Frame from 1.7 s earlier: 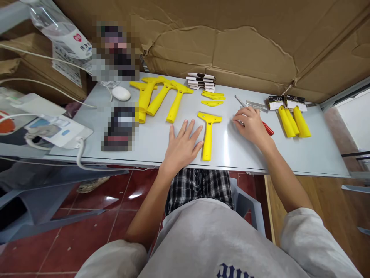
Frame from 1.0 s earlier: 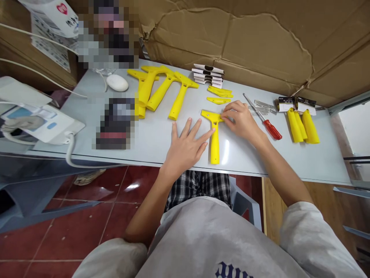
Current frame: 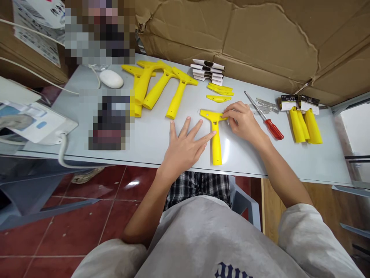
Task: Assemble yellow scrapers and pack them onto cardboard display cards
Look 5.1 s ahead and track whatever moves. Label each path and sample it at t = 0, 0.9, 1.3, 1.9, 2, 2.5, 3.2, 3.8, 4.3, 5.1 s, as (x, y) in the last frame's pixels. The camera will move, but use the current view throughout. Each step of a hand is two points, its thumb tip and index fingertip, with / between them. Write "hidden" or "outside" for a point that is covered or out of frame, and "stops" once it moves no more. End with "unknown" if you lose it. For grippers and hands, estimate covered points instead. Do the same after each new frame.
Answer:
yellow scraper: (216, 137) (216, 137) (216, 137) (216, 137) (216, 137) (224, 124) (219, 125) (213, 141) (213, 147) (217, 147)
left hand: (204, 144)/(215, 132) (208, 141)/(221, 131) (209, 141)/(215, 126) (213, 134)/(211, 125) (220, 128)/(214, 118) (224, 128)/(230, 114) (219, 126)/(228, 116) (220, 133)/(216, 117) (218, 137)/(214, 121) (222, 139)/(218, 121)
right hand: (231, 116)/(223, 118) (247, 141)/(242, 127) (242, 150)/(238, 136) (241, 149)/(237, 135) (240, 149)/(237, 135) (240, 149)/(236, 134) (253, 141)/(245, 135) (251, 119)/(247, 118) (249, 118)/(247, 120) (233, 123)/(227, 118)

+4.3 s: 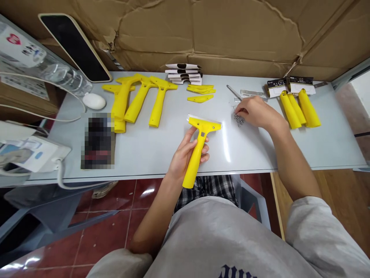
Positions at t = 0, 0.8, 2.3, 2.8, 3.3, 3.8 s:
red-handled screwdriver: (240, 97) (240, 97) (240, 97) (255, 109) (275, 90) (259, 85)
right hand: (237, 112)/(236, 114) (208, 123)/(208, 117) (207, 122)/(206, 116) (256, 112)/(259, 105) (288, 88)/(299, 79) (262, 83)/(283, 78)

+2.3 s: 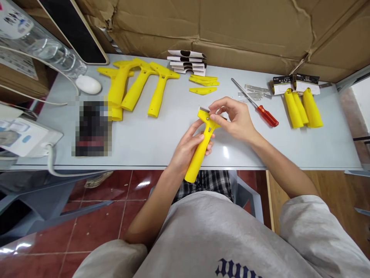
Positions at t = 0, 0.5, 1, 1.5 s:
red-handled screwdriver: (256, 106) (258, 106) (280, 86) (266, 78)
left hand: (205, 133)/(205, 118) (199, 129)/(195, 112) stops
right hand: (210, 114)/(208, 108) (259, 109)/(263, 101) (295, 84)/(308, 76) (274, 73)/(295, 71)

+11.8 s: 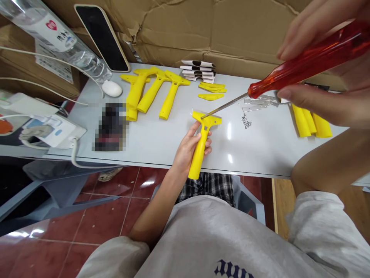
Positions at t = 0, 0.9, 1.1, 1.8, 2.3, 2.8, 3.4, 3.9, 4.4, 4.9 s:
yellow scraper: (202, 143) (202, 143) (201, 143) (202, 143) (206, 142) (210, 135) (215, 131) (214, 127) stops
red-handled screwdriver: hidden (270, 81) (268, 82) (267, 86) (298, 95) (265, 105) (261, 109) (260, 109) stops
left hand: (204, 133)/(199, 119) (204, 133)/(199, 119) (203, 132)/(200, 119) (204, 132)/(197, 118) (215, 137)/(207, 122) (219, 130)/(208, 119) (218, 122)/(218, 118) (216, 115)/(214, 113) (217, 114)/(215, 113) (209, 113)/(207, 114)

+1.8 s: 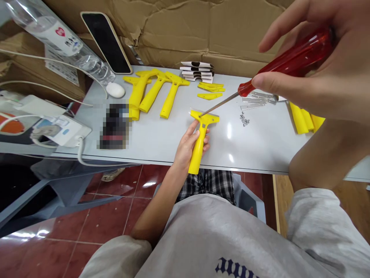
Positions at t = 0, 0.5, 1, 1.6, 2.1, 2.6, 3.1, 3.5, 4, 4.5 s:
yellow scraper: (201, 140) (205, 139) (209, 133) (214, 130) (213, 125) (215, 125) (213, 122) stops
red-handled screwdriver: (258, 82) (288, 90) (262, 103) (259, 107) stops
left hand: (203, 129)/(197, 116) (213, 134)/(206, 120) (217, 127)/(206, 117) (216, 120)/(216, 116) (215, 113)/(213, 112) (215, 112)/(213, 111) (207, 111)/(206, 113) (194, 125)/(195, 114) (195, 132)/(195, 117) (195, 134)/(195, 118)
right hand: (240, 79)/(252, 54) (300, 76)/(302, 78) (272, 106)/(280, 110) (261, 114)/(268, 112) (262, 116)/(264, 115) (262, 117)/(263, 116) (259, 118)/(261, 113) (258, 117)/(261, 107) (220, 138)/(223, 120) (219, 139)/(222, 121)

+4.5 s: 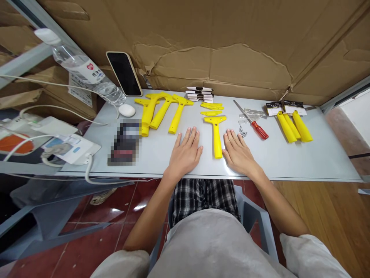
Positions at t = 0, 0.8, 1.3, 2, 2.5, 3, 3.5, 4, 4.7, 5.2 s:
black and white cardboard display card: (199, 89) (199, 89) (199, 89) (201, 89) (205, 88) (210, 144) (214, 150) (213, 152) (214, 160) (211, 156)
left hand: (200, 146)/(199, 132) (200, 147)/(199, 132) (200, 146)/(199, 132) (192, 88)/(195, 79) (191, 90)/(195, 86) (195, 151)/(203, 149) (203, 159)/(205, 151) (206, 159)/(206, 142) (206, 165)/(208, 154) (206, 165)/(205, 143)

